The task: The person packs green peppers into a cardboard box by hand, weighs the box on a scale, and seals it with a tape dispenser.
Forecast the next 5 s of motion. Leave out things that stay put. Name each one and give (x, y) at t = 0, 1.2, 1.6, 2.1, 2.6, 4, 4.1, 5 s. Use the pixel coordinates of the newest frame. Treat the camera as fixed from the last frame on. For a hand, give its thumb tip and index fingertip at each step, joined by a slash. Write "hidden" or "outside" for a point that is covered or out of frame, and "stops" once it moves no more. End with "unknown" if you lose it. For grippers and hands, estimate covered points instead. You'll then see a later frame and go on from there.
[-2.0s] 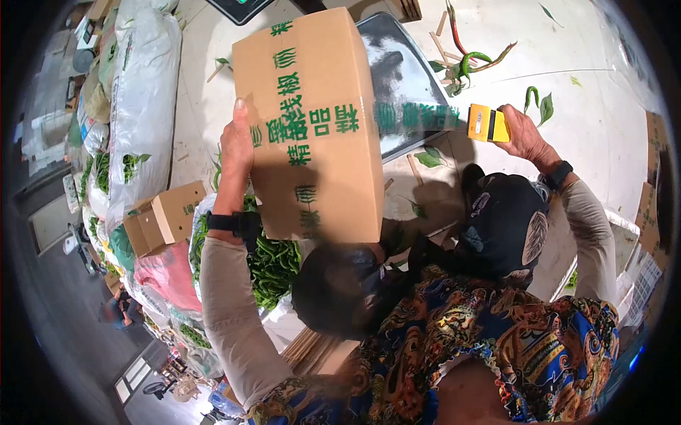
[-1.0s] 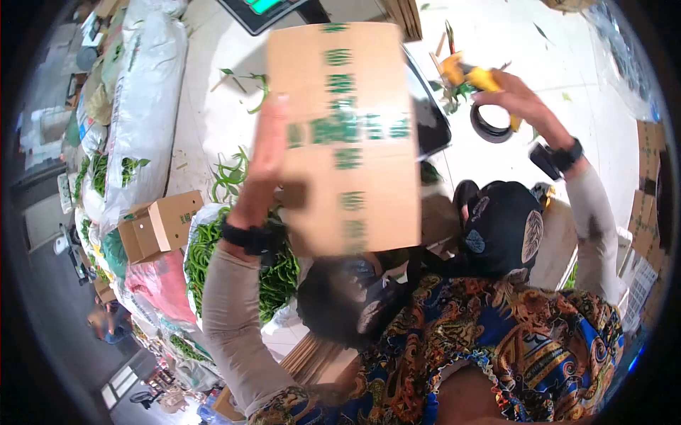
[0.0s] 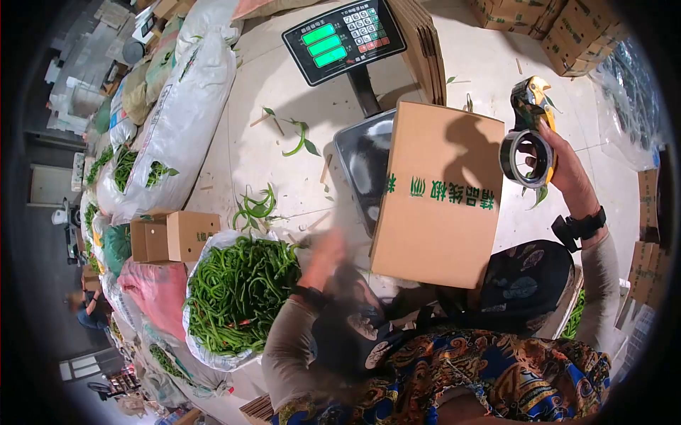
cardboard box with green-printed tape: (438, 195) (384, 173) (402, 205) (405, 202) (413, 188) stops
yellow tape dispenser: (530, 134) (505, 149) (521, 191) (519, 183) (510, 189) (457, 172) (447, 174) (381, 197)
left hand: (337, 231)/(342, 234) (289, 150)/(315, 157) (300, 172)/(305, 165) (308, 174)/(304, 172) (367, 184)/(352, 167) (366, 183)/(393, 173) (386, 187)/(405, 181) (257, 219)/(264, 223)
right hand: (544, 122)/(524, 126) (514, 140)/(494, 130) (532, 181)/(516, 173) (524, 180)/(510, 167) (512, 183)/(504, 173) (450, 229)/(463, 160) (440, 229)/(455, 159) (408, 220)/(393, 174)

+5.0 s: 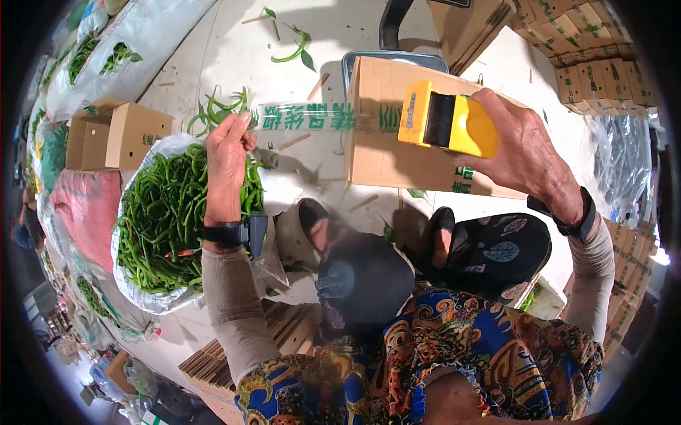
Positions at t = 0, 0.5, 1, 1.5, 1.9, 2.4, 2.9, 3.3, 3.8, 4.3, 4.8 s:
yellow tape dispenser: (447, 122) (412, 113) (402, 118) (414, 117) (420, 117) (423, 118) (554, 157) (546, 155) (510, 166) (499, 179) (502, 166)
left hand: (244, 113)/(250, 120) (266, 122)/(270, 130) (342, 126)/(342, 134) (339, 89)/(341, 86) (344, 91)/(352, 94) (380, 73)/(355, 54) (369, 71)/(348, 57) (373, 70)/(362, 59) (339, 57)/(323, 60) (338, 57)/(323, 65) (335, 58)/(320, 65)
right hand: (466, 158)/(476, 104) (442, 142)/(446, 92) (433, 140)/(433, 100) (447, 143)/(441, 99) (448, 141)/(446, 98) (441, 141)/(447, 100) (549, 172)/(561, 148) (541, 171)/(549, 150) (503, 179)/(515, 159) (495, 188)/(505, 176) (478, 167)/(476, 156)

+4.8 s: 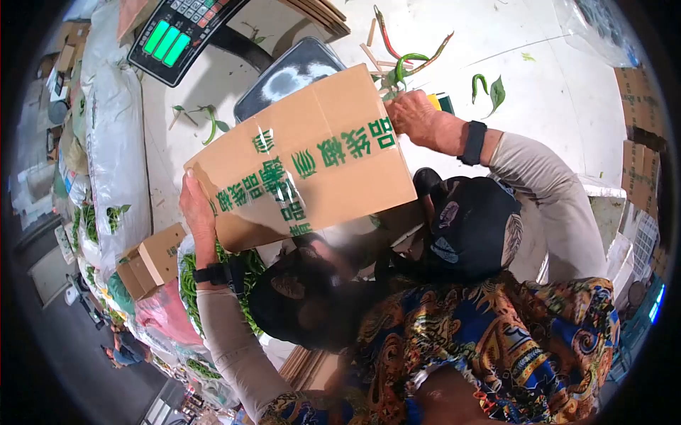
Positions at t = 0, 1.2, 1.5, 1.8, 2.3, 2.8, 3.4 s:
cardboard box with green-printed tape: (301, 157) (271, 189) (271, 189) (271, 189) (271, 189) (271, 189) (294, 167)
yellow tape dispenser: (437, 104) (420, 196) stops
left hand: (188, 173)/(196, 170) (195, 170)/(181, 160) (234, 151)/(206, 134) (266, 142)/(233, 119) (267, 141)/(232, 118) (227, 165)/(198, 144) (191, 183)/(211, 165)
right hand: (408, 125)/(400, 113) (296, 145)/(290, 93) (284, 147)/(274, 99) (283, 148)/(275, 99) (284, 148)/(275, 99) (308, 139)/(290, 92) (385, 85)/(369, 80)

